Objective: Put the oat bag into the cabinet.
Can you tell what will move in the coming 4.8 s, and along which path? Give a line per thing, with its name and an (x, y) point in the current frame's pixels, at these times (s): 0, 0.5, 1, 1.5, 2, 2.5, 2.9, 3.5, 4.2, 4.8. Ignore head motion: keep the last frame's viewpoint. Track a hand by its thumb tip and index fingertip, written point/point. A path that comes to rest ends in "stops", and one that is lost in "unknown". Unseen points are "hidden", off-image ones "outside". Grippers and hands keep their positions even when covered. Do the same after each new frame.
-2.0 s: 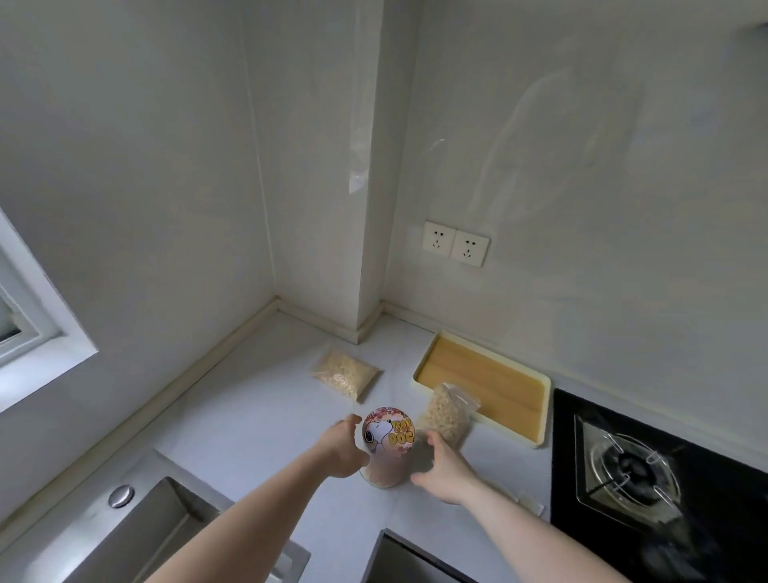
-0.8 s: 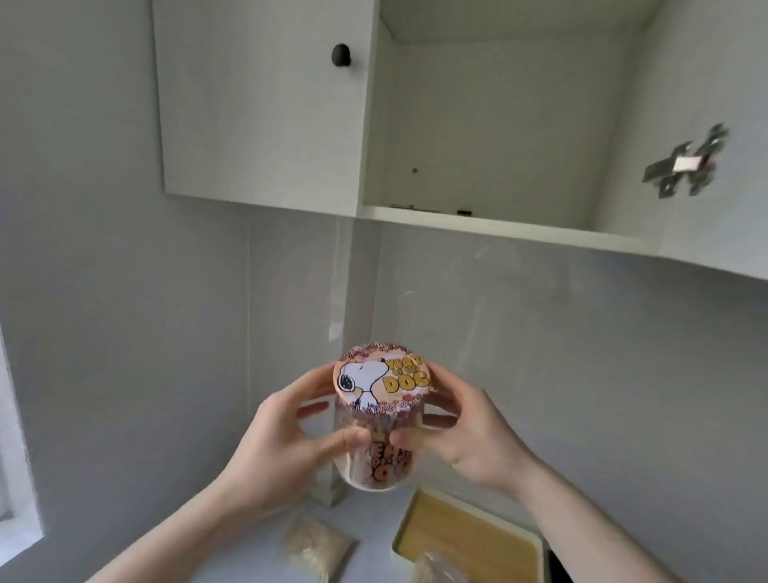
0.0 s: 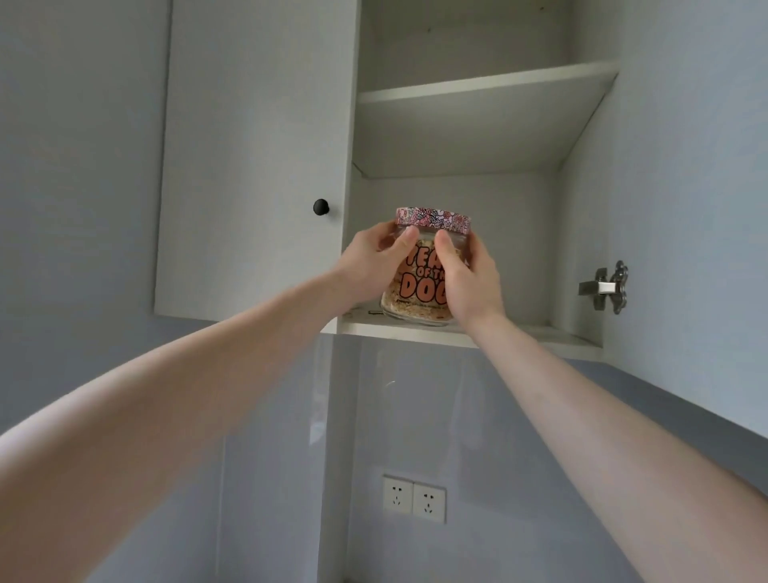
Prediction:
glass oat jar with Snoopy lid: (426, 267) (439, 282) (450, 284) stops
clear bag of oats: outside outside outside outside outside outside outside outside (389, 494) (435, 350)
left hand: (416, 225)/(410, 227) (430, 245)/(420, 246) (434, 298)/(425, 293) (413, 303)/(414, 303) outside/(345, 550) outside outside outside (406, 411)/(389, 421) (412, 281)/(405, 290)
right hand: (438, 231)/(438, 227) (449, 246)/(454, 246) (450, 300)/(480, 274) (464, 310)/(467, 279) (446, 581)/(442, 536) outside outside outside (433, 420)/(433, 419) (443, 270)/(449, 283)

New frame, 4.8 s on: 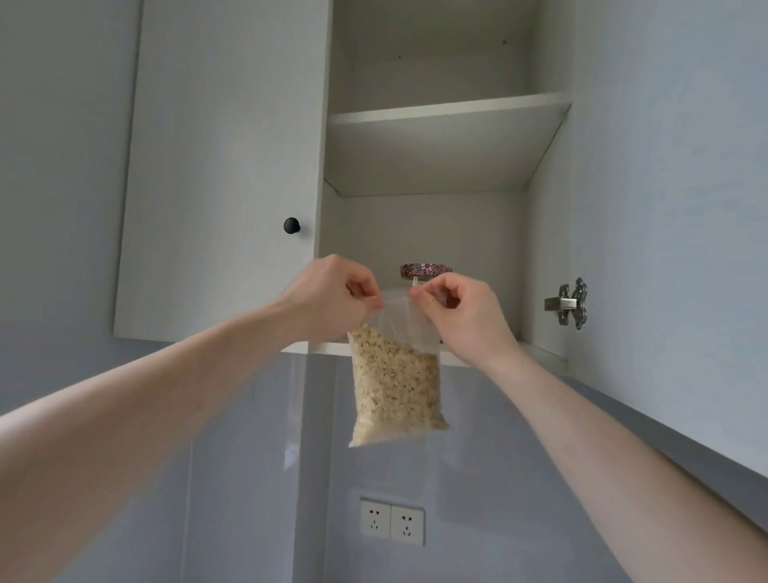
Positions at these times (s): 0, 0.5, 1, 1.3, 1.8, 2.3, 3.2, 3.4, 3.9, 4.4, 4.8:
clear bag of oats: (396, 373) (419, 298) (475, 286) (480, 306) (504, 336) stops
left hand: (381, 300)/(374, 309) (405, 232)/(401, 242) (388, 318)/(388, 316) (391, 319)/(389, 324) (392, 322)/(390, 331) (389, 338)/(394, 332) outside outside outside outside outside
right hand: (411, 289)/(418, 301) (444, 242)/(435, 251) (500, 244)/(484, 251) (518, 268)/(506, 270) (496, 275)/(487, 265) (436, 345)/(426, 334) outside outside outside outside outside

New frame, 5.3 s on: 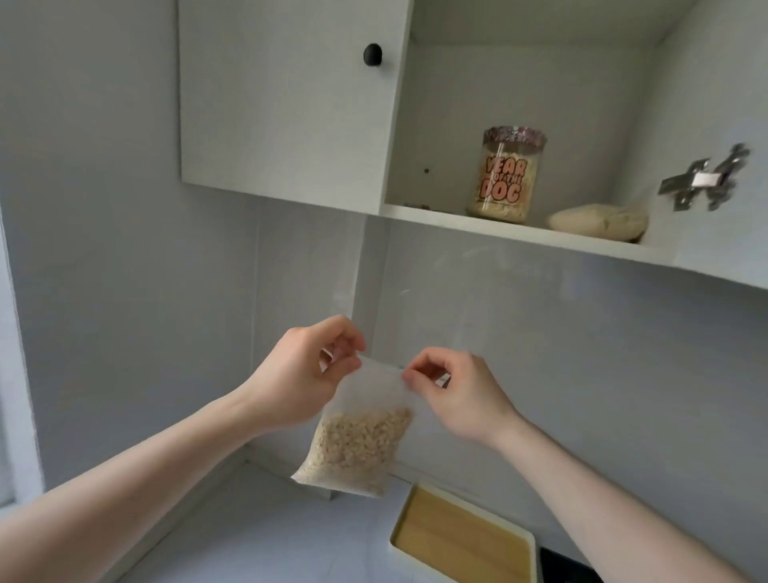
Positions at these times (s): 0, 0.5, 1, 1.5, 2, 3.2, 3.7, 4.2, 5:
clear bag of oats: (358, 433) (425, 270) (492, 171) (539, 174) (547, 182) (556, 178) stops
left hand: (352, 361)/(358, 354) (410, 178)/(411, 192) (473, 59)/(460, 73) (457, 200)/(452, 208) (463, 197)/(451, 206) (439, 263)/(449, 202) (433, 280)/(452, 205) (527, 382)/(562, 285) unknown
right hand: (407, 374)/(408, 383) (476, 179)/(471, 191) (539, 80)/(524, 101) (608, 103)/(589, 119) (609, 123)/(598, 132) (512, 246)/(532, 219) (509, 287)/(542, 223) (656, 469)/(651, 374) outside

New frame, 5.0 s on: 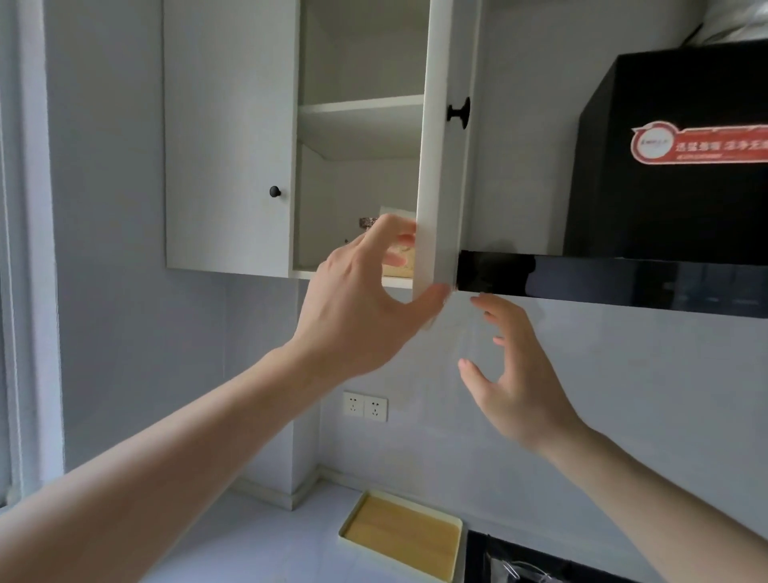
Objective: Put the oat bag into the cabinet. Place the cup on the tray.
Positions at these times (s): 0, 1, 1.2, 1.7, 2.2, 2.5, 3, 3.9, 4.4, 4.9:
white cabinet door with black knob: (445, 138) (369, 152) (373, 152) (378, 151) (378, 159) (376, 164) (376, 164) hidden hidden hidden
left hand: (450, 284)/(426, 239) (260, 265)/(261, 269) (275, 279)/(256, 243) (317, 300)/(307, 246) (327, 311)/(323, 258) (328, 313)/(326, 262) (321, 316)/(327, 265) outside outside outside
right hand: (459, 359)/(472, 299) (392, 275)/(403, 232) (391, 281)/(409, 239) (386, 286)/(410, 246) (389, 289)/(412, 249) (389, 290)/(412, 249) (383, 295)/(408, 251) outside/(318, 575) outside outside

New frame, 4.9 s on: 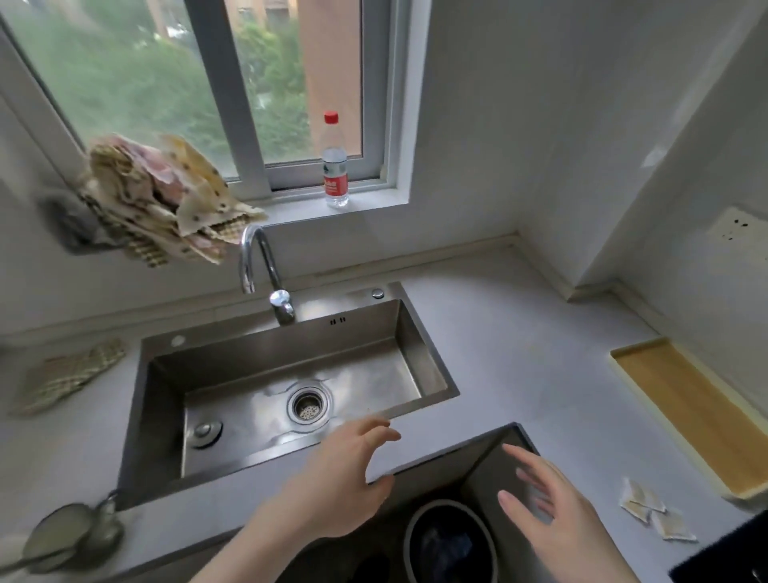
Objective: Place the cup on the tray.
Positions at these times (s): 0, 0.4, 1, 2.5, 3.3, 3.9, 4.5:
green glass cup with spoon: (74, 537) (74, 537) (74, 537) (74, 537) (74, 537) (92, 486) (386, 477)
left hand: (395, 469)/(403, 427) outside/(241, 549) (64, 509)/(68, 473) outside (16, 533)/(33, 531) (63, 484)/(55, 501) (360, 461)/(358, 475)
right hand: (497, 498)/(498, 450) (385, 548)/(374, 497) (218, 507)/(206, 471) (123, 508)/(124, 487) (125, 519)/(130, 496) (171, 528)/(180, 500) outside

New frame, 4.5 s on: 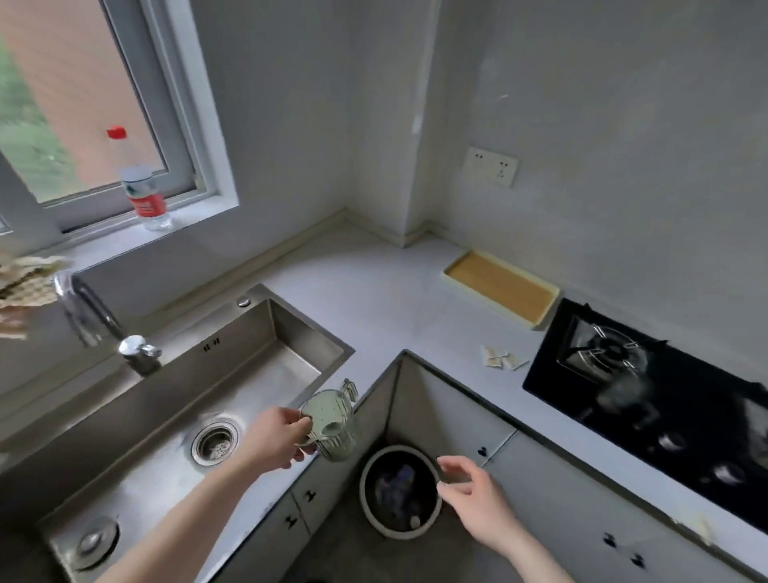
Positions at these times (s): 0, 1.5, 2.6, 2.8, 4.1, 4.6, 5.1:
green glass cup with spoon: (330, 424) (588, 376) stops
blue-gray glass cup: hidden outside outside outside (692, 377) (575, 338) (540, 298)
left hand: (303, 425)/(306, 439) (584, 364)/(575, 372) (767, 426)/outside outside (636, 374)/(643, 366) (581, 335)/(579, 322) (544, 311)/(539, 301)
right hand: (440, 489)/(437, 466) (609, 535)/(628, 508) outside outside (733, 388)/(723, 385) (599, 337)/(590, 340) (644, 345)/(643, 331)

